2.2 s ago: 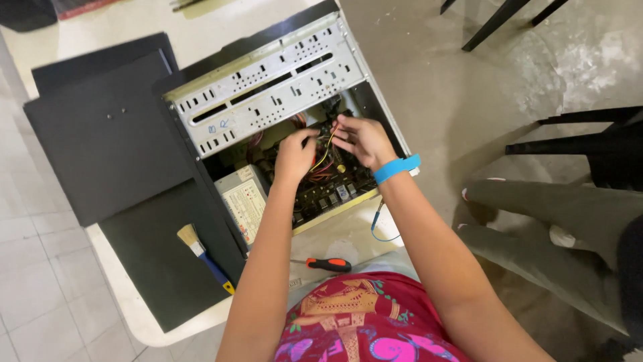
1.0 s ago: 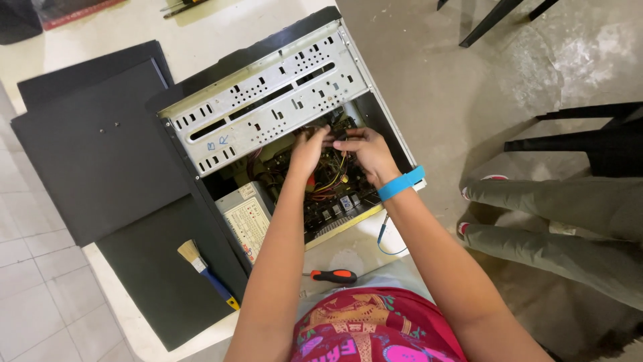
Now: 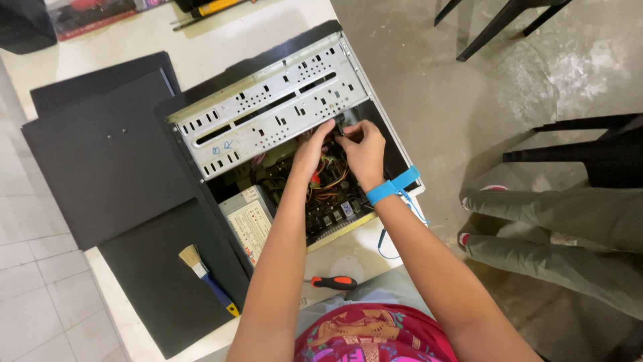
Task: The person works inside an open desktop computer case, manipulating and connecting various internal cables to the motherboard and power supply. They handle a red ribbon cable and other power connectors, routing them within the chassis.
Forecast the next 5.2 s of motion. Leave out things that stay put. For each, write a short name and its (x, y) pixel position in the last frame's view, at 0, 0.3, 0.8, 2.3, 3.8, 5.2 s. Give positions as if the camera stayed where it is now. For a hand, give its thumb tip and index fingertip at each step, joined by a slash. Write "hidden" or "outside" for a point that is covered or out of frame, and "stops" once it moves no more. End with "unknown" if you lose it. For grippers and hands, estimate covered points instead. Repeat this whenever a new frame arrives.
left hand: (339, 118)/(321, 130) (343, 104)/(321, 123) (348, 105)/(326, 120) (346, 115)/(320, 135) (347, 105)/(339, 117) (348, 111)/(340, 124)

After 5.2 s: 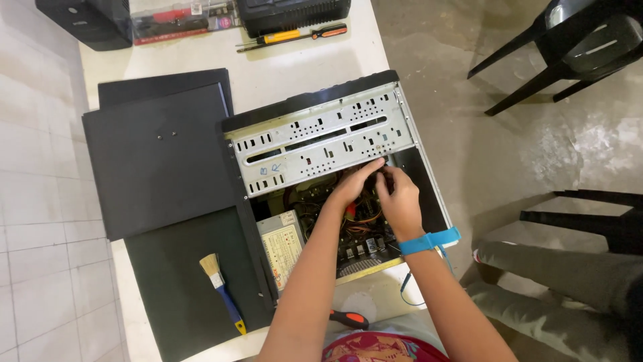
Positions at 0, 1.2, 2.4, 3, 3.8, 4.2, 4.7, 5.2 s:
bundle of multicolored power cables: (363, 211) (366, 209) (354, 203) (355, 203) (354, 190) (353, 189) (358, 202) (362, 203)
left hand: (396, 156)/(380, 164) (372, 186)/(358, 175) (329, 220)/(332, 188) (331, 217)/(329, 189) (320, 193)/(324, 173) (322, 200)/(325, 183) (324, 206)/(326, 198) (332, 206)/(328, 199)
right hand: (382, 173)/(383, 171) (378, 177)/(393, 163) (380, 235)/(378, 209) (354, 240)/(352, 205) (363, 207)/(358, 192) (368, 207)/(356, 198) (424, 290)/(387, 290) (400, 278)/(386, 277)

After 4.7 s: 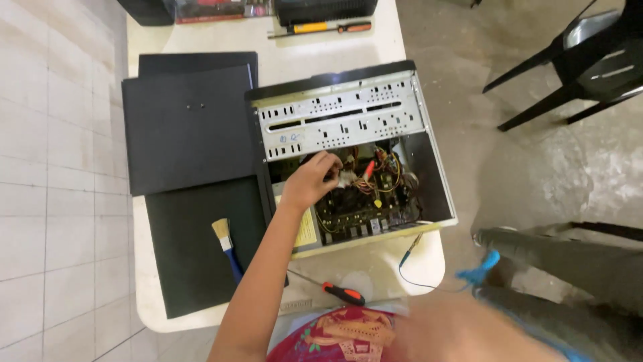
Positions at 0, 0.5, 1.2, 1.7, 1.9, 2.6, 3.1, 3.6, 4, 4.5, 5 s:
bundle of multicolored power cables: (368, 173) (371, 175) (370, 156) (377, 152) (377, 154) (364, 154) stops
thin cable with small white connector: hidden hidden hidden hidden hidden hidden hidden hidden (364, 209) (341, 190) (345, 184)
left hand: (335, 176)/(338, 168) (342, 177)/(340, 170) (353, 157)/(338, 157) (339, 151)/(321, 150) (339, 146)/(327, 143) (340, 164)/(333, 147) (339, 176)/(338, 159) (342, 208)/(345, 202) (359, 190)/(349, 193) (330, 180)/(333, 194) (342, 177)/(344, 182)
right hand: (423, 248)/(388, 248) (402, 241)/(388, 242) (369, 200)/(363, 170) (347, 173)/(346, 141) (341, 173)/(339, 141) (388, 199)/(392, 194) (403, 196)/(394, 195) (409, 186)/(398, 185) (384, 205)/(368, 198) (384, 190)/(371, 176) (376, 188)/(384, 189)

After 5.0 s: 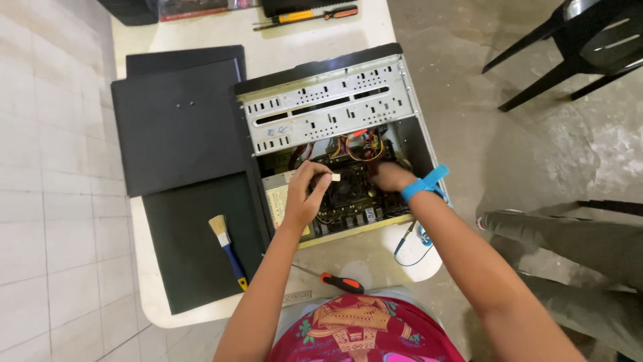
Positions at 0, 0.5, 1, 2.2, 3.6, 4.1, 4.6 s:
thin cable with small white connector: (334, 177) (329, 176) (354, 175) (367, 170) (366, 166) (366, 166) hidden
red SATA ribbon cable: hidden (383, 159) (382, 171) (417, 152) stops
left hand: (330, 170)/(332, 175) (326, 170)/(330, 172) (353, 172)/(351, 173) (367, 174)/(365, 172) (361, 171)/(362, 171) stops
right hand: (370, 179)/(378, 180) (378, 174)/(389, 171) (369, 188)/(383, 185) (399, 175)/(406, 165) (397, 176)/(407, 160) stops

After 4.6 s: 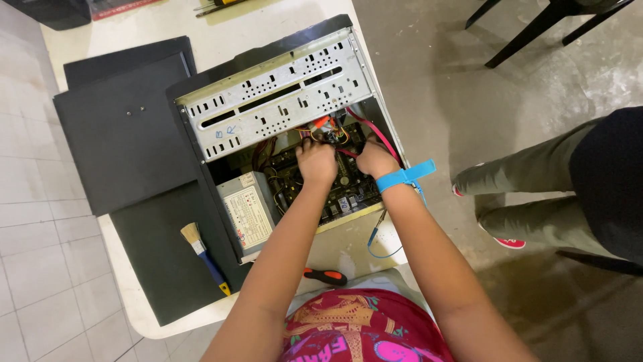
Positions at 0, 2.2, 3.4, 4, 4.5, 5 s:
red SATA ribbon cable: (379, 133) (336, 168) (341, 228) (391, 256) (347, 205) (362, 236)
right hand: (361, 161)/(371, 143) (345, 173)/(349, 170) (360, 229)/(346, 222) (392, 270)/(393, 256) (371, 258)/(378, 222) (390, 239)/(384, 230)

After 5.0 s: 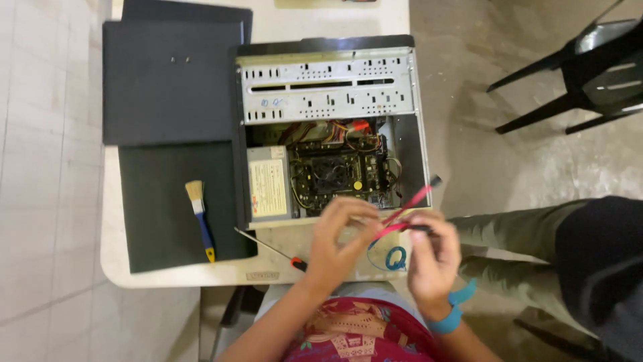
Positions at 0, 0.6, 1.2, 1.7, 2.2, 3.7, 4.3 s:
bundle of multicolored power cables: (352, 134) (352, 134) (352, 134) (352, 134) (352, 134) (352, 134) (366, 135)
red SATA ribbon cable: (394, 221) (412, 221) (378, 221) (400, 180) (435, 289) (365, 190) (366, 191)
left hand: (380, 226)/(380, 217) (288, 207)/(298, 214) (250, 220)/(260, 224) (263, 206)/(272, 211) (369, 226)/(367, 183) (348, 170)/(342, 149) (376, 127)/(368, 118)
right hand: (416, 232)/(414, 222) (456, 205)/(458, 196) (388, 179)/(387, 183) (406, 173)/(393, 164) (539, 150)/(492, 144) (379, 139)/(379, 142) (376, 136)/(376, 140)

